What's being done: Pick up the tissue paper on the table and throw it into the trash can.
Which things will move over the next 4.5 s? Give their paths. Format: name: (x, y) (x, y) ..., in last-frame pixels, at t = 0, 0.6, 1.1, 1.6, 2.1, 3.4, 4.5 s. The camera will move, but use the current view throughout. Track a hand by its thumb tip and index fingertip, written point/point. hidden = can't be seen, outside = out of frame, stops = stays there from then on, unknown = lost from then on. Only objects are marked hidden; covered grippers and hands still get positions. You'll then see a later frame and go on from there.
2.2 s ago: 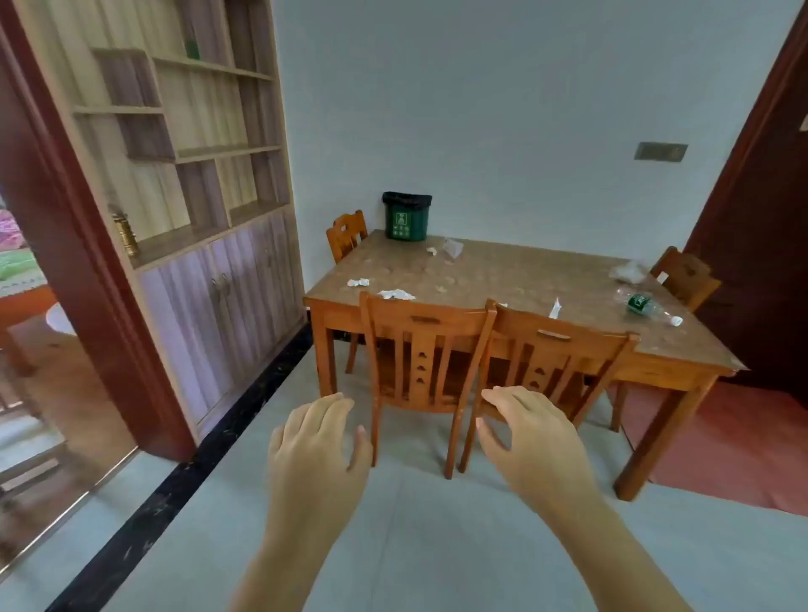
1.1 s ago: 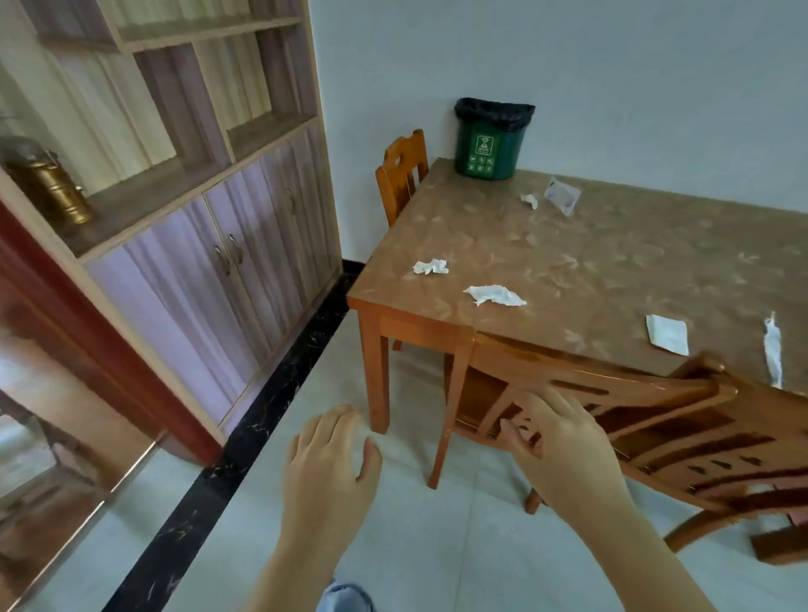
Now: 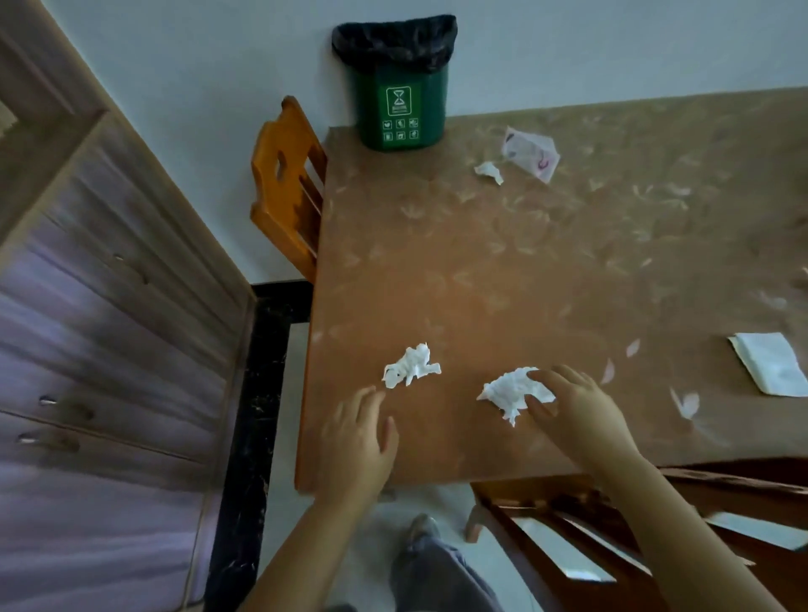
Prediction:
crumpled white tissue: (412, 366) (420, 364) (412, 372) (314, 366) (101, 385) (248, 123) (325, 17)
flatter crumpled white tissue: (514, 392) (509, 397) (497, 405) (418, 380) (225, 368) (318, 124) (375, 25)
left hand: (388, 417)/(383, 400) (411, 391)/(407, 372) (400, 393)/(402, 385) (304, 389)/(300, 383) (76, 408)/(84, 403) (235, 132)/(232, 128) (309, 16)/(312, 21)
right hand: (534, 401)/(529, 374) (520, 401)/(525, 381) (518, 407)/(520, 404) (441, 375)/(438, 375) (248, 365)/(246, 361) (334, 129)/(333, 123) (385, 22)/(388, 20)

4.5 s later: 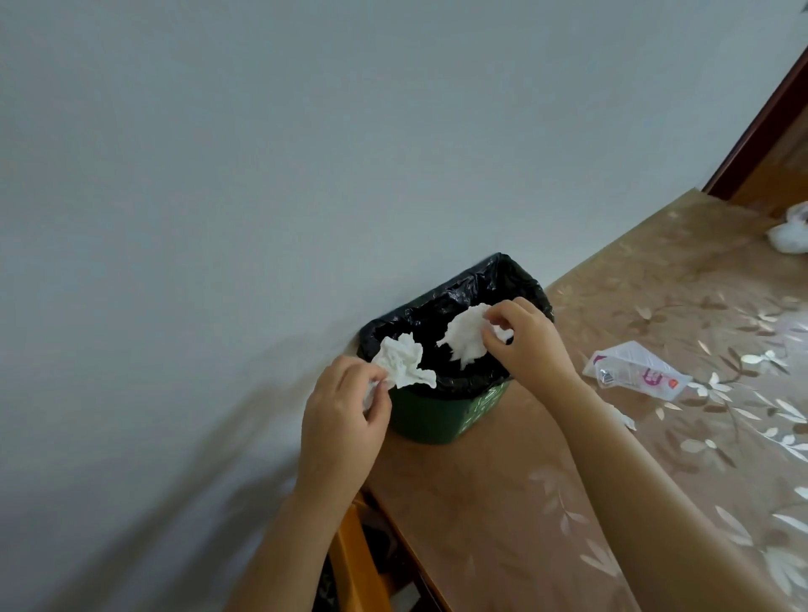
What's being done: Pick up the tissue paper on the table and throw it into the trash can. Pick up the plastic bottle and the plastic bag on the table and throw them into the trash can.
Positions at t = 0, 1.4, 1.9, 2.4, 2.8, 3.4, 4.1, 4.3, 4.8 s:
left hand: (382, 381)/(380, 379) outside unknown
right hand: (487, 325)/(485, 318) outside unknown

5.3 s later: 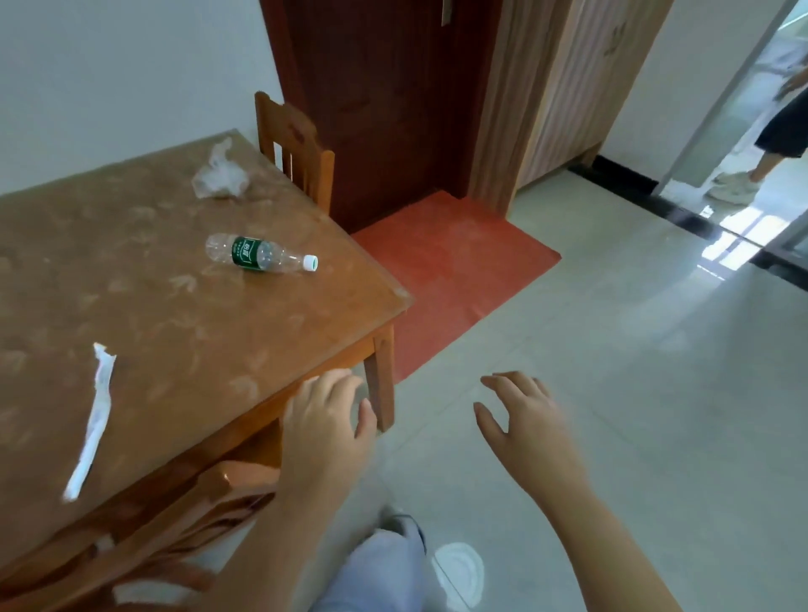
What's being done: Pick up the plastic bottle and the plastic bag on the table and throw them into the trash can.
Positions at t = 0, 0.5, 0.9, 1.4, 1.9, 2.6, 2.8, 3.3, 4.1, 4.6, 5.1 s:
clear plastic bottle with green label: (255, 255) (255, 255) (255, 255) (255, 255) (255, 255) (233, 221) (223, 195) (225, 187) (290, 227) (511, 314) (640, 401)
translucent white plastic bag: (221, 175) (221, 175) (221, 175) (221, 175) (221, 175) (221, 175) (221, 178) (223, 210) (250, 242) (396, 324) (492, 431)
left hand: (363, 400)/(358, 391) (354, 214)/(350, 218) (355, 206)/(347, 200) (335, 176)/(324, 190) (286, 234)/(260, 247) (269, 214)/(237, 226) (258, 191)/(224, 200) (256, 180)/(225, 190) (316, 212)/(310, 229) (502, 288)/(543, 311) (616, 364)/(677, 397)
right hand: (480, 407)/(486, 386) (421, 214)/(428, 204) (405, 171)/(401, 164) (368, 127)/(359, 123) (288, 154)/(276, 152) (248, 157)/(233, 159) (234, 151)/(216, 147) (233, 178)/(219, 180) (253, 192)/(247, 196) (409, 275)/(405, 285) (513, 386)/(511, 397)

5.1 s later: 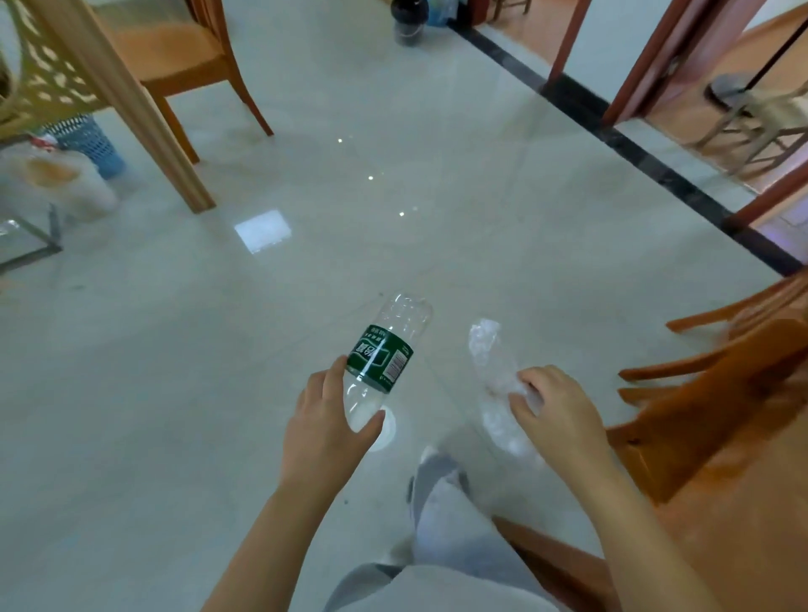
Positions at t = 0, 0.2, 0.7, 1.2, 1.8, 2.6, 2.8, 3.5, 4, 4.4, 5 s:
clear plastic bottle with green label: (381, 357) (383, 285) (442, 138) (553, 42) (774, 25) outside outside outside outside outside outside
translucent white plastic bag: (500, 389) (483, 318) (516, 187) (598, 106) outside outside outside outside outside outside outside
left hand: (381, 408)/(342, 352) (381, 324)/(348, 273) (439, 160)/(419, 121) (542, 49)/(539, 19) (756, 26)/outside outside outside outside outside outside outside
right hand: (517, 394)/(520, 382) (492, 306)/(493, 299) (524, 152)/(527, 147) (613, 57)/(620, 56) outside outside outside outside outside outside outside

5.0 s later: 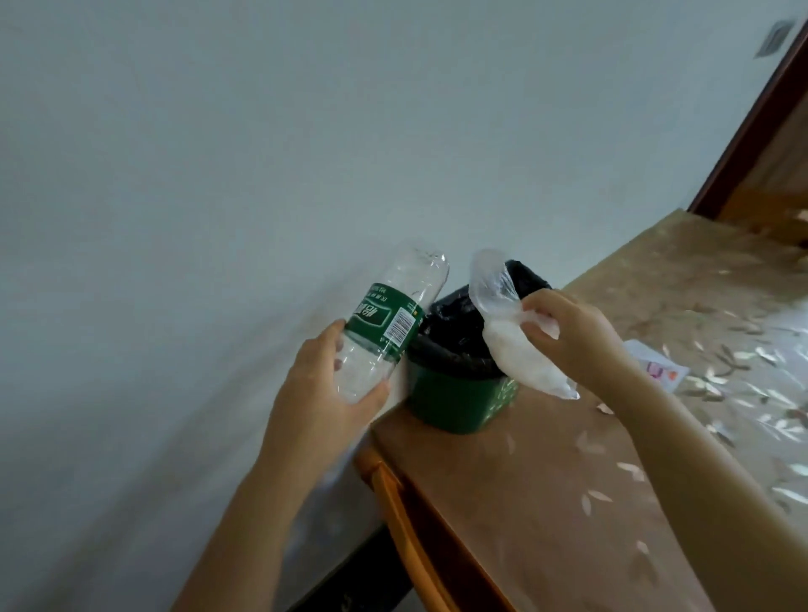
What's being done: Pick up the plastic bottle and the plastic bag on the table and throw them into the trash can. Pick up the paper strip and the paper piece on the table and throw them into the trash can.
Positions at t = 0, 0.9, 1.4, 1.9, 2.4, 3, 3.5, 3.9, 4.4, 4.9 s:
clear plastic bottle with green label: (386, 319) (461, 272) (503, 306) (486, 331) hidden hidden hidden hidden hidden hidden
translucent white plastic bag: (511, 328) (475, 335) hidden hidden hidden hidden hidden hidden hidden hidden
left hand: (387, 382)/(350, 315) (457, 318)/(434, 269) (492, 332)/(475, 296) (508, 386)/(505, 371) (631, 586)/(636, 550) unknown
right hand: (528, 320)/(519, 307) (550, 334)/(547, 317) (567, 375)/(565, 358) (575, 420)/(578, 403) outside unknown

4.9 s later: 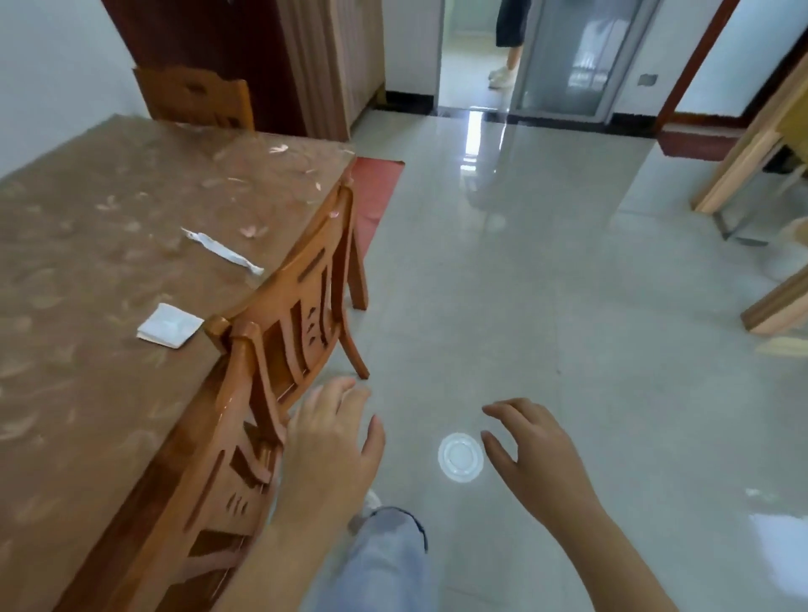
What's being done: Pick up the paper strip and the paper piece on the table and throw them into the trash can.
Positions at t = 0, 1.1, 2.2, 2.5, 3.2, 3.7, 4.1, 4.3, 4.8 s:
long white paper strip: (223, 251) (223, 251) (224, 260) (224, 263) (115, 304) outside outside outside hidden
folded white rectangular paper piece: (169, 326) (169, 326) (171, 326) (164, 316) (58, 380) outside outside outside hidden
left hand: (376, 417)/(368, 401) (150, 301)/(131, 311) (185, 323)/(151, 339) (171, 322)/(160, 319) (51, 384)/(29, 405) outside outside outside unknown
right hand: (485, 442)/(485, 418) (205, 220)/(199, 218) (229, 263)/(219, 258) (230, 261)/(223, 261) (124, 296)/(116, 301) outside outside outside unknown

